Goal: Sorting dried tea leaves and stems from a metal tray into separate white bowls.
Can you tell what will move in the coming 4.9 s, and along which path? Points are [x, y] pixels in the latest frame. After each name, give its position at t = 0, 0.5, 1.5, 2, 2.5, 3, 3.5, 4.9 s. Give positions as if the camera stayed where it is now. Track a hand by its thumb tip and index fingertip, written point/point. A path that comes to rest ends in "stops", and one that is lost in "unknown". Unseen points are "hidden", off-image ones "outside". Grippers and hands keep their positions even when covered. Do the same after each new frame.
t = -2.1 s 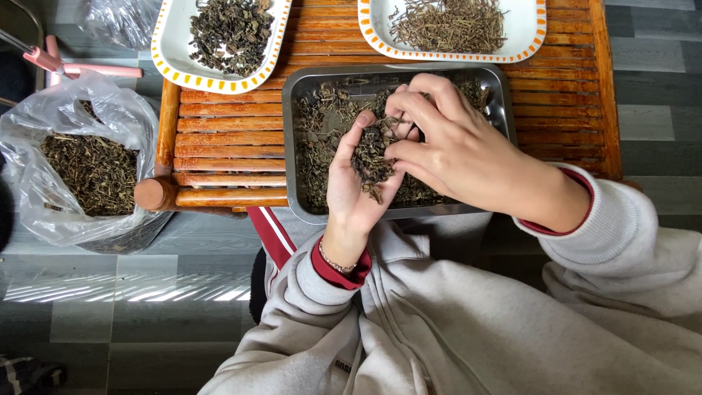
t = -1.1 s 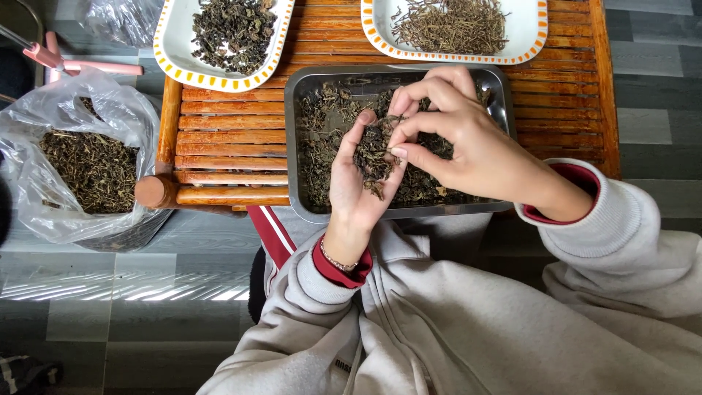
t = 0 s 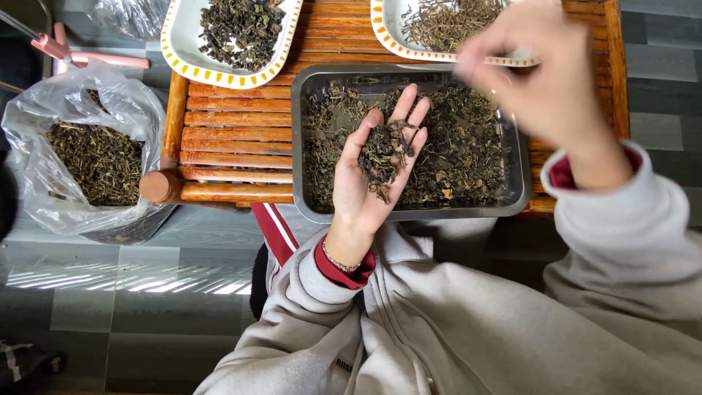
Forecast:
handful of dried tea leaves: [384, 157] [380, 163] [376, 161] [371, 156] [372, 156] [372, 155] [371, 155] [375, 142]
right hand: [461, 51]/[461, 66] [392, 153]/[392, 145] [382, 178]/[396, 171] [377, 170]/[393, 169] [375, 177]/[390, 169] [373, 172]/[384, 162] [378, 168]/[382, 169] outside

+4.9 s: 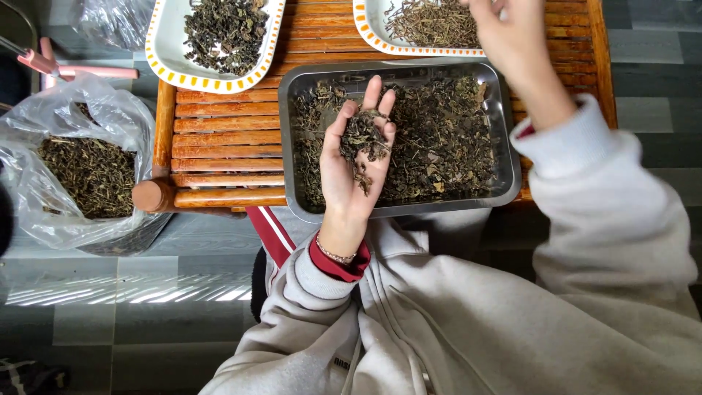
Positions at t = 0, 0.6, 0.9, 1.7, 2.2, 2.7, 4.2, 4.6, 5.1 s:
handful of dried tea leaves: [363, 140] [385, 137] [391, 145] [368, 153] [361, 154] [354, 156] stops
left hand: [350, 113]/[352, 112] [358, 105]/[371, 114] [374, 109]/[382, 124] [349, 120]/[356, 139] [334, 123]/[346, 137] [322, 125]/[334, 134] [332, 120]/[343, 136] [333, 122]/[342, 133] [332, 122]/[338, 129]
right hand: outside [438, 133]/[410, 114] [439, 133]/[417, 108] [438, 143]/[416, 118] [420, 142]/[411, 115] [434, 138]/[420, 113] [413, 156]/[409, 120] [407, 156]/[408, 120] [394, 157]/[405, 119]

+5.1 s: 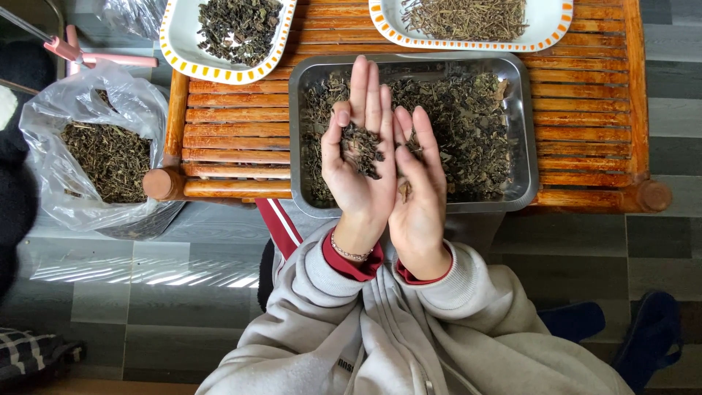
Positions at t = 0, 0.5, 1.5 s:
handful of dried tea leaves: [361, 149] [343, 160] [236, 169]
small clump of dried tea leaves: [410, 156] [421, 154] outside
left hand: [341, 115]/[346, 122] [314, 132]/[319, 138] [198, 151]/[216, 158]
right hand: [404, 153]/[418, 113] [464, 136]/[432, 102] outside

